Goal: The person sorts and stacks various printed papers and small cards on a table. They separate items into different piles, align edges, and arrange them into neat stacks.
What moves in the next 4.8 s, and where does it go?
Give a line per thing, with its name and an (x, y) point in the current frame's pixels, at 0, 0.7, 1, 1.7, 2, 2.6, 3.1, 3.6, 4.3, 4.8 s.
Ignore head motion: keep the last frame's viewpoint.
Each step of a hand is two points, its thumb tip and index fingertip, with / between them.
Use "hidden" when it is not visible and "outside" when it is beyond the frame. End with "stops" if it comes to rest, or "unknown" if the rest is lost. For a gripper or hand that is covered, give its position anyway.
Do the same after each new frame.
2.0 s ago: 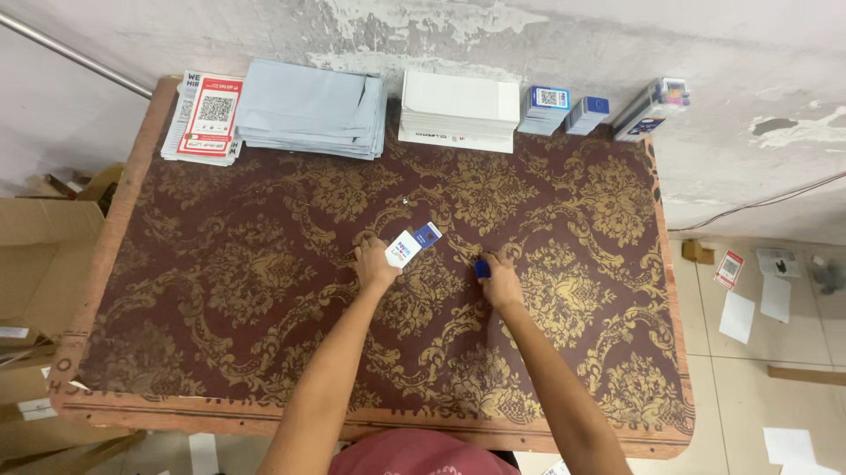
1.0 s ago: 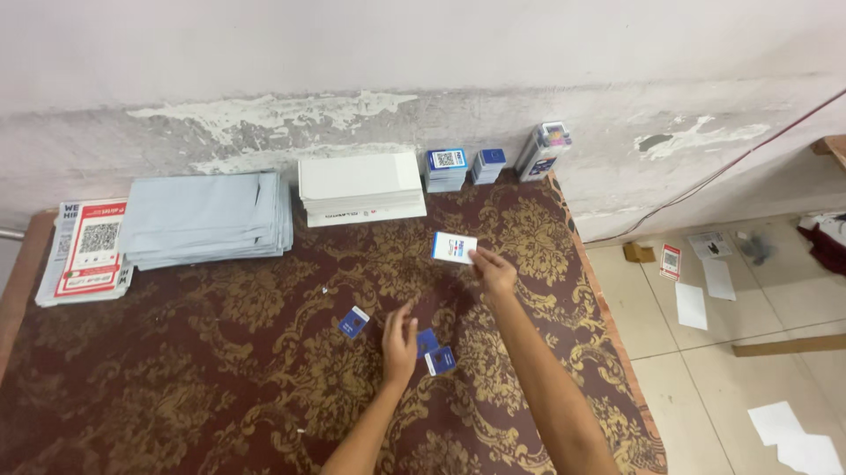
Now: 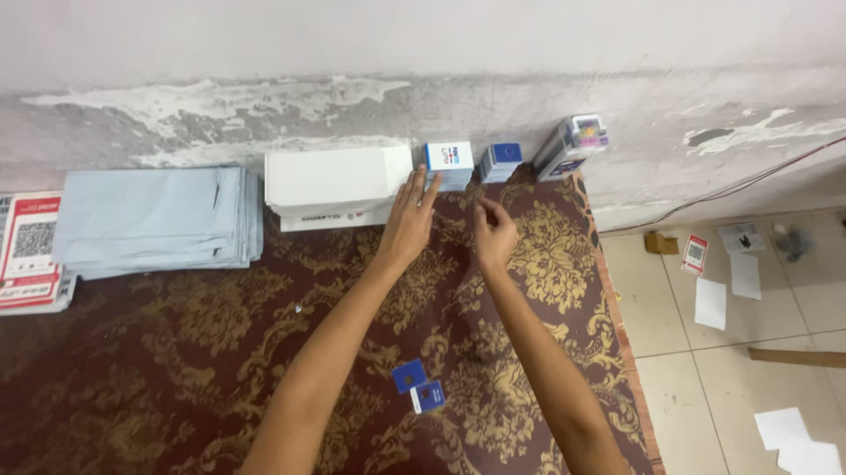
small blue card with white strip: hidden (334, 352) (368, 372) (392, 378) (354, 393) (350, 404) (365, 403) (346, 400) (398, 339) (501, 138)
small plain blue card: (408, 376) (408, 376) (408, 376) (408, 383) (371, 387) (357, 419) hidden hidden (458, 326) (521, 154)
small blue card with white strip: (427, 396) (417, 396) (419, 392) (423, 385) (405, 395) (376, 376) hidden hidden hidden hidden
left hand: (430, 210)/(437, 179) (342, 358)/(326, 340) (375, 382)/(368, 354) (398, 382)/(386, 361) (362, 385)/(366, 379) (364, 403)/(357, 392) (366, 385)/(367, 385) (348, 419)/(350, 366) (390, 335)/(403, 315) (491, 138)/(498, 131)
right hand: (480, 207)/(480, 198) (420, 426)/(415, 377) (416, 422)/(429, 366) (420, 404)/(432, 382) (429, 394)/(413, 401) (380, 404)/(381, 391) (380, 399)/(371, 368) (362, 392)/(361, 357) (467, 316)/(463, 315) (522, 156)/(531, 163)

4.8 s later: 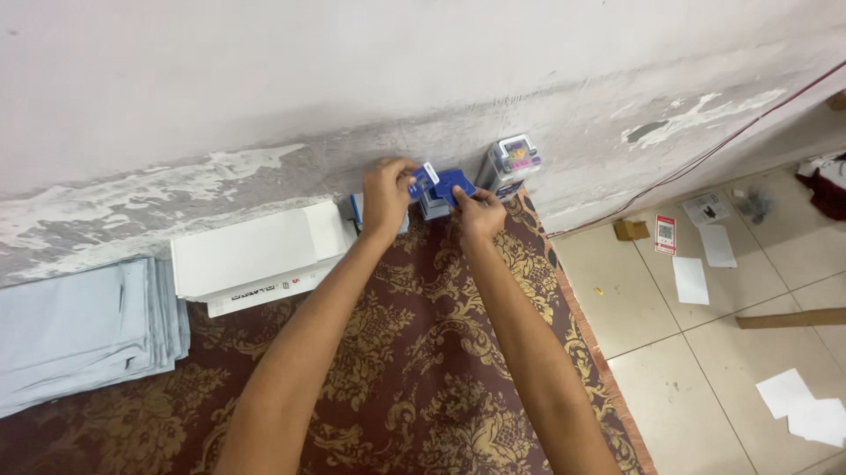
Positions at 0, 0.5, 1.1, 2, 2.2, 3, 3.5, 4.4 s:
small blue card with white strip: (423, 179) (443, 180) hidden hidden hidden hidden hidden hidden
stack of small blue cards: (435, 203) (435, 203) (435, 203) (446, 202) (437, 272) (412, 436) (408, 433) (402, 432)
left hand: (414, 179)/(419, 170) (429, 178)/(435, 172) (424, 195)/(432, 179) (448, 213)/(437, 191) (438, 285)/(424, 266) (397, 473)/(377, 397) (396, 471)/(386, 418) (410, 464)/(397, 404)
right hand: (456, 187)/(468, 191) (462, 200)/(473, 197) (448, 191)/(461, 196) (439, 213)/(455, 203) (428, 287)/(441, 270) (437, 443)/(429, 394) (426, 465)/(422, 405) (418, 454)/(407, 401)

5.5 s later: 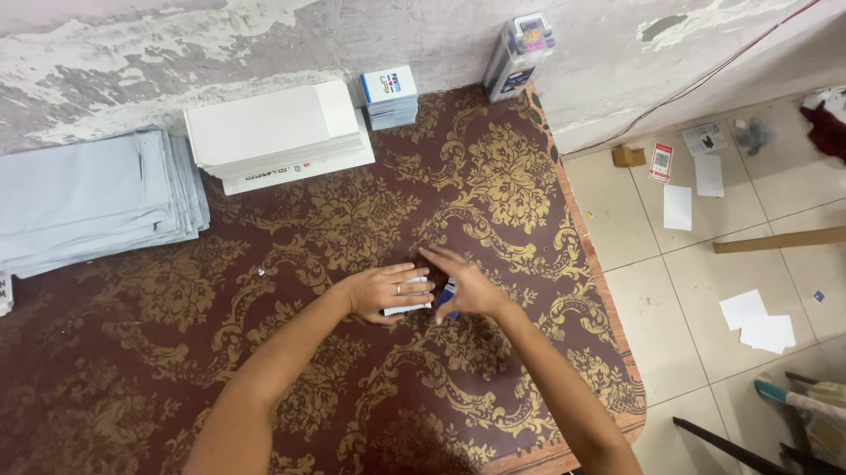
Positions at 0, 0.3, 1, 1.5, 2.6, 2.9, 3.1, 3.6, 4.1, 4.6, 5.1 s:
stack of small blue cards: (408, 298) (408, 293) (413, 298) (408, 298) (396, 307) (393, 308) (396, 305) (391, 302) (395, 304) (392, 301) (408, 300)
left hand: (400, 319)/(431, 299) (399, 321)/(431, 296) (400, 323)/(434, 300) (393, 323)/(430, 298) (399, 329)/(366, 267) (393, 344)/(380, 284) (402, 340)/(381, 279) (381, 323)/(370, 281) (393, 328)/(382, 287) (394, 323)/(381, 282) (398, 322)/(395, 288)
right hand: (435, 325)/(423, 249) (448, 320)/(462, 273) (435, 315)/(437, 298) (433, 325)/(434, 263) (396, 326)/(389, 290) (394, 326)/(390, 285) (393, 326)/(387, 287) (399, 330)/(391, 270) (400, 333)/(400, 263) (419, 322)/(395, 275) (411, 319)/(404, 282)

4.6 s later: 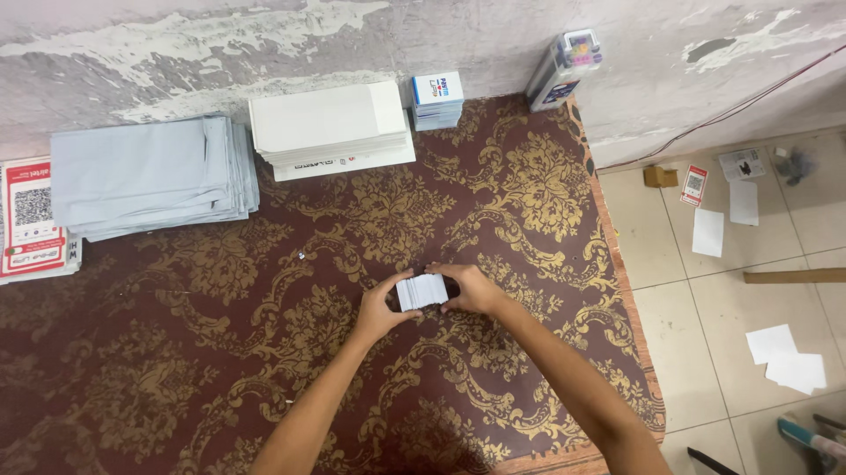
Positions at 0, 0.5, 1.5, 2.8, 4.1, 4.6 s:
stack of small blue cards: (422, 292) (437, 291) (454, 289) (471, 238) (484, 87) (482, 90)
left hand: (422, 313)/(412, 272) (426, 311)/(426, 279) (423, 270)/(417, 262) (465, 249)/(458, 216) (440, 218)/(444, 201) (436, 219)/(437, 204)
right hand: (445, 314)/(426, 267) (438, 310)/(434, 274) (483, 274)/(458, 255) (477, 251)/(486, 230) (468, 114)/(494, 101) (464, 113)/(502, 91)

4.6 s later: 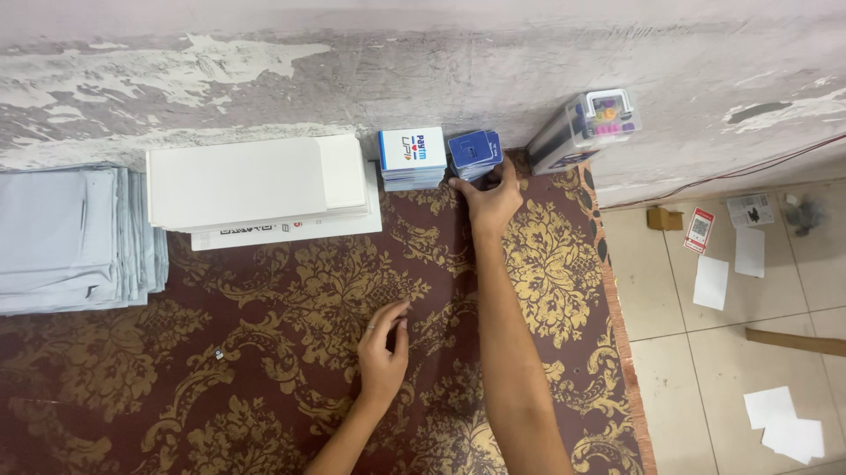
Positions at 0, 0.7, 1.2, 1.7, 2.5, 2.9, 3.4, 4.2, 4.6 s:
left hand: (403, 321)/(406, 302) (437, 287)/(433, 265) (461, 219)/(455, 176) (469, 210)/(450, 176) (460, 206)/(452, 169) (455, 206)/(450, 168) (455, 207)/(449, 170) (482, 197)/(452, 148) (492, 191)/(447, 146)
right hand: (451, 181)/(500, 157) (474, 181)/(497, 155) (488, 174)/(501, 155) (489, 173)/(499, 152) (481, 170)/(505, 148) (489, 170)/(506, 142) (487, 166)/(508, 145) (498, 171)/(499, 142) (503, 171)/(525, 133)

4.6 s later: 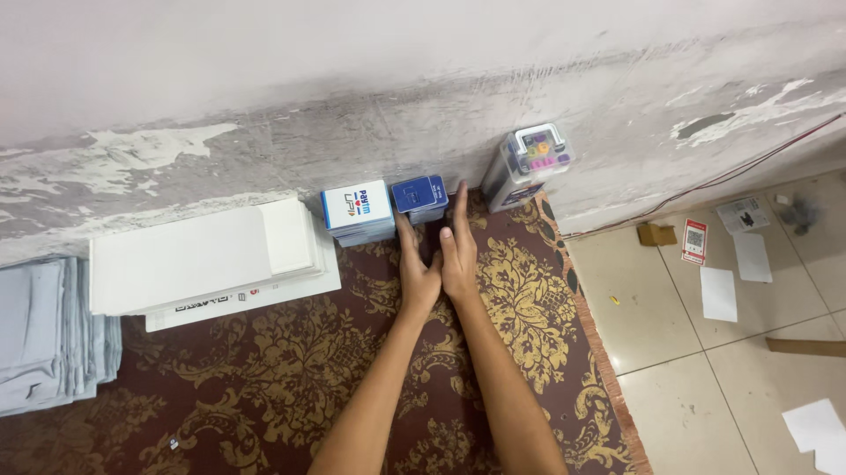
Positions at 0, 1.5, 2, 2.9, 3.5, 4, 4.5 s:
left hand: (445, 245)/(394, 207) (453, 246)/(399, 201) (452, 245)/(399, 200) (451, 241)/(392, 202) (415, 256)/(415, 243) (387, 266)/(368, 247) (358, 262)/(327, 207)
right hand: (446, 227)/(466, 187) (440, 228)/(461, 186) (436, 231)/(454, 191) (431, 238)/(450, 190) (431, 249)/(439, 242) (402, 241)/(409, 227) (387, 241)/(401, 211)

